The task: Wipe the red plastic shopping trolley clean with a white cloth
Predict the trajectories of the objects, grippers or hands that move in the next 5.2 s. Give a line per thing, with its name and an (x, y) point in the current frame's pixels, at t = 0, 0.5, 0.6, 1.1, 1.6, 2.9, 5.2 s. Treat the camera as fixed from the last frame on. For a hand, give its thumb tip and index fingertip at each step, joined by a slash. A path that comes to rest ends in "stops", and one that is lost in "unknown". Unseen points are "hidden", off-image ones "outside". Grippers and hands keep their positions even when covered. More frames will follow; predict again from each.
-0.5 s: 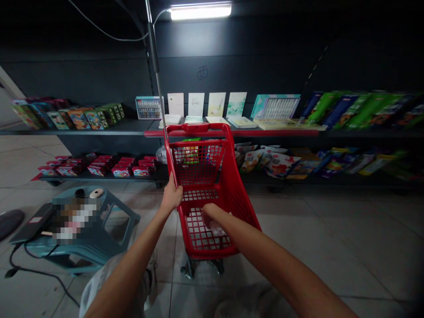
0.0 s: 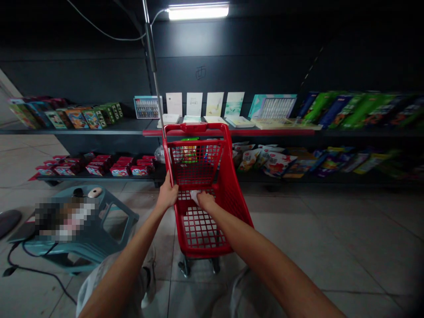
red plastic shopping trolley: (203, 192) (204, 194) (203, 193) (204, 193) (204, 194) (203, 194) (192, 194)
white cloth: (196, 196) (190, 232) (186, 221) (179, 189) (187, 236) (185, 223) hidden
left hand: (177, 185)/(171, 169) (175, 187)/(170, 170) (174, 187)/(170, 170) (174, 188)/(169, 171) (173, 187)/(169, 171) (173, 188)/(168, 171) (227, 254)/(217, 254)
right hand: (193, 208)/(197, 204) (183, 215)/(186, 214) (178, 212)/(181, 213) (177, 202)/(177, 201) (180, 241)/(177, 234) (181, 216)/(179, 217) (214, 237)/(205, 234)

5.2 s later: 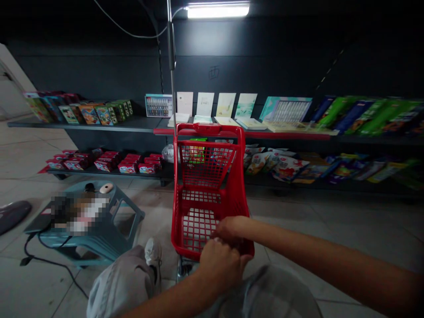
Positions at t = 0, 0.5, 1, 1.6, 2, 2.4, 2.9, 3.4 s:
red plastic shopping trolley: (209, 194) (208, 189) (222, 179) (255, 179) (273, 181) (266, 180) (255, 175) (254, 176)
white cloth: hidden hidden hidden (244, 185) (229, 191) (235, 187) (288, 175) (246, 188)
left hand: (249, 258)/(236, 257) (232, 261)/(211, 251) (222, 238)/(219, 232) (213, 218)/(218, 210) (217, 211)/(217, 201) (219, 210)/(214, 207) (213, 206)/(212, 206) (210, 205)/(211, 204)

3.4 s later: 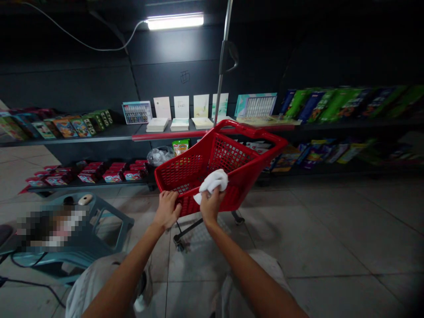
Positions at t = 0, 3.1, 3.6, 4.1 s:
red plastic shopping trolley: (216, 171) (208, 173) stops
left hand: (179, 203)/(180, 203) (172, 209)/(157, 189) (170, 207)/(156, 187) (167, 206)/(155, 185)

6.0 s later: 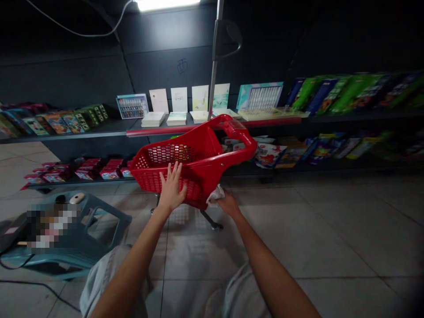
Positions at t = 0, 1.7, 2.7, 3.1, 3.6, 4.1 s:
red plastic shopping trolley: (192, 163) (182, 172) (170, 171) (159, 176) (160, 179) (165, 181)
white cloth: hidden (249, 182) (157, 192) (164, 148) (170, 173) (151, 169)
left hand: (185, 185)/(182, 163) (167, 185)/(175, 174) (172, 203)/(155, 189) (151, 205)/(142, 195) (147, 203)/(138, 195) (145, 202)/(138, 195)

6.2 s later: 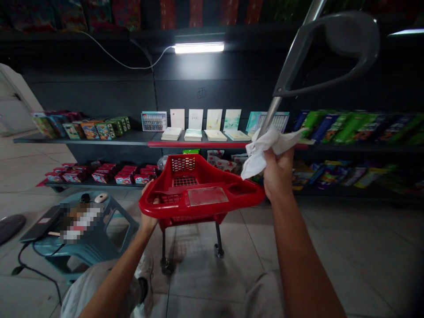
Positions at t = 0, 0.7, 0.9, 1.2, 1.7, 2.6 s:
red plastic shopping trolley: (195, 192) (208, 190) (206, 192) (203, 193) (194, 193) (198, 193)
white cloth: (266, 148) (275, 157) (276, 161) (267, 167) (244, 175) (186, 178)
right hand: (263, 149)/(277, 134) (271, 155)/(269, 153) (271, 161)/(270, 155) (264, 167)/(263, 159) (239, 177)/(239, 169) (178, 187)/(182, 184)

